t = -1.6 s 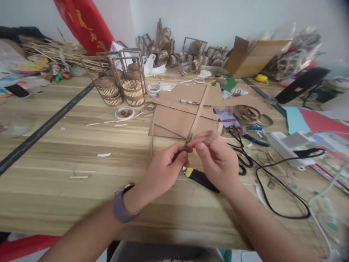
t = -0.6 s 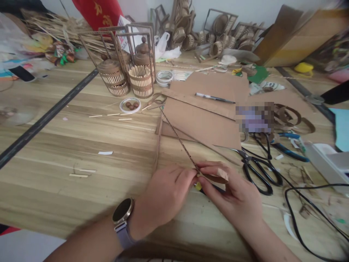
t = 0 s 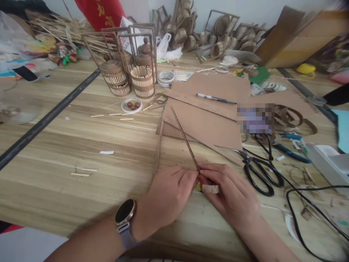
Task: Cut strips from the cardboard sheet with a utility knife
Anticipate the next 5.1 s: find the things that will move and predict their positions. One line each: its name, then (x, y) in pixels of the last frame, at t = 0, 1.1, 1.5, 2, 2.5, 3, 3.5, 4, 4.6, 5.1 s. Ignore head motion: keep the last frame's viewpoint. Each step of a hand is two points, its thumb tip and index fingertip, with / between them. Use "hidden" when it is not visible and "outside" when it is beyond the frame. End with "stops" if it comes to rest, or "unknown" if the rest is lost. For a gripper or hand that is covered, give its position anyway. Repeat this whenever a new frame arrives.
narrow corrugated cardboard strip: (195, 162) (197, 163) (200, 165) (200, 165) (200, 165) (201, 168) (201, 168) (201, 169) (203, 168) (198, 162)
left hand: (195, 178)/(196, 182) (197, 181)/(200, 177) (201, 183)/(201, 177) (198, 183)/(201, 175) (199, 183)/(200, 177) (201, 183)/(201, 181) (201, 181)/(200, 180) (197, 179)/(200, 182) (198, 179)/(201, 178) (197, 167)/(197, 176)
right hand: (203, 178)/(197, 177) (205, 172)/(205, 170) (208, 173)/(209, 176) (208, 172)/(211, 175) (207, 173)/(210, 176) (209, 176)/(213, 180) (209, 174)/(215, 177) (208, 175)/(212, 180) (214, 172)/(222, 174) (231, 167)/(218, 154)

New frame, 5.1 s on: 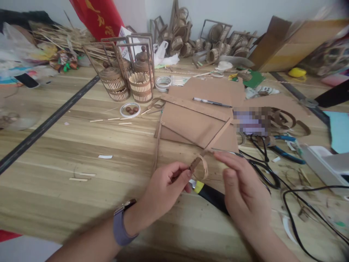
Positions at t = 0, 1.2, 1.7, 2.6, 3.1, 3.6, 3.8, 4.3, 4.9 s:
narrow corrugated cardboard strip: (195, 164) (198, 171) (201, 175) (197, 170) (195, 172) (197, 173) (197, 176) (195, 176) (201, 184)
left hand: (193, 169)/(194, 179) (201, 183)/(195, 197) (199, 183)/(195, 199) (197, 182)/(202, 187) (201, 185)/(203, 191) (196, 186)/(196, 200) (196, 187)/(194, 203) (199, 182)/(199, 195) (200, 192)/(197, 208)
right hand: (225, 169)/(213, 157) (205, 179)/(201, 181) (214, 176)/(210, 182) (207, 182)/(201, 182) (209, 188)/(203, 185) unknown

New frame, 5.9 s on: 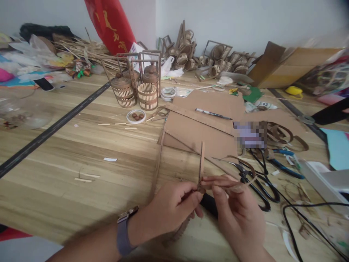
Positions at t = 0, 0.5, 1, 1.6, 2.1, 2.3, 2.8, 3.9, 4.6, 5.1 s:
narrow corrugated cardboard strip: (200, 187) (198, 184) (201, 189) (197, 184) (197, 187) (200, 190) (194, 185) (178, 168) (180, 176) (177, 175)
left hand: (203, 194)/(202, 208) (205, 189)/(203, 200) (203, 194)/(199, 210) (207, 189)/(205, 196) (201, 192)/(201, 204) (202, 194)/(198, 209) (209, 191)/(204, 200) (181, 174)/(179, 184) (181, 179)/(179, 195) (185, 176)/(185, 183)
right hand: (213, 185)/(210, 188) (205, 187)/(200, 185) (214, 182)/(212, 187) (205, 191)/(202, 188) (207, 190)/(203, 189) (211, 185)/(208, 189) (206, 193)/(201, 193) (185, 173)/(183, 172) (189, 172)/(186, 171) (186, 173)/(184, 172)

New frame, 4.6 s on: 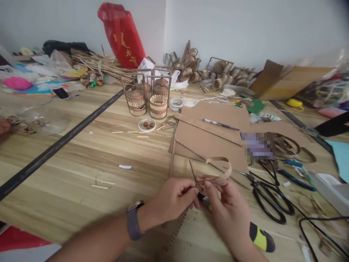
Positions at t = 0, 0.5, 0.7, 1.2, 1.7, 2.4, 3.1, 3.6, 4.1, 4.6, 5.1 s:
narrow corrugated cardboard strip: (197, 186) (194, 184) (177, 185) (180, 178) (188, 172) (194, 176) (182, 171) (199, 188) (203, 195) stops
black and yellow utility knife: (210, 206) (210, 206) (210, 206) (228, 206) (207, 193) (211, 189) (206, 204) (213, 213) stops
left hand: (199, 189)/(197, 205) (204, 186)/(202, 192) (191, 170)/(189, 179) (184, 170)/(183, 183) (187, 174)/(190, 184) (193, 181)/(199, 188) (185, 169)/(189, 167) (199, 193)/(204, 190) (210, 202)/(207, 202) (209, 198)/(205, 211) (207, 202)/(203, 216)
right hand: (206, 182)/(202, 180) (203, 183)/(200, 181) (204, 188)/(203, 184) (214, 200)/(211, 187) (199, 188)/(192, 171) (206, 188)/(193, 173) (199, 202)/(200, 200) (204, 189)/(205, 181) (205, 194)/(206, 198) (205, 193)/(205, 197) (210, 197)/(206, 198)

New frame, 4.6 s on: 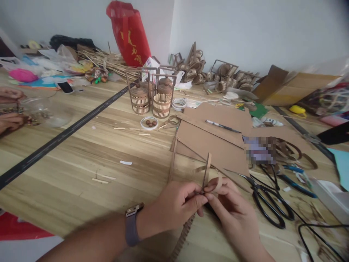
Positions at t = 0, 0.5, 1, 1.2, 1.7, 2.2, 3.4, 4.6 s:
left hand: (210, 197)/(205, 209) (207, 200)/(203, 214) (204, 199)/(196, 214) (210, 203)/(200, 211) (209, 199)/(205, 209) (205, 200)/(198, 215) (204, 195)/(199, 209) (205, 192)/(200, 204)
right hand: (206, 192)/(205, 195) (211, 196)/(206, 196) (212, 190)/(209, 199) (208, 193)/(207, 194) (211, 200)/(207, 198) (213, 193)/(211, 194) (212, 187)/(210, 192) (210, 192)/(206, 186)

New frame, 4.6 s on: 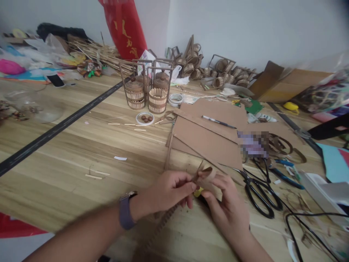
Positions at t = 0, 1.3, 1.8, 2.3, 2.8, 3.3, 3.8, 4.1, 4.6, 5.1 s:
narrow corrugated cardboard strip: (192, 183) (175, 154) (176, 154) (180, 156) (181, 156) (183, 156) (189, 157) (190, 158) (195, 161) (203, 159)
left hand: (199, 186)/(193, 197) (192, 169)/(186, 174) (193, 173)/(186, 177) (192, 174)/(186, 180) (190, 177)/(185, 183) (192, 178)/(188, 183) (194, 178)/(190, 185) (194, 179)/(189, 188) (195, 180)/(188, 194) (191, 188)/(195, 195)
right hand: (204, 186)/(200, 180) (195, 182)/(190, 182) (195, 184)/(190, 186) (191, 185)/(189, 189) (190, 186)/(189, 193) (194, 188)/(195, 196) (191, 188)/(192, 197) (191, 189)/(192, 198) (193, 192)/(195, 201) (195, 186)/(196, 193)

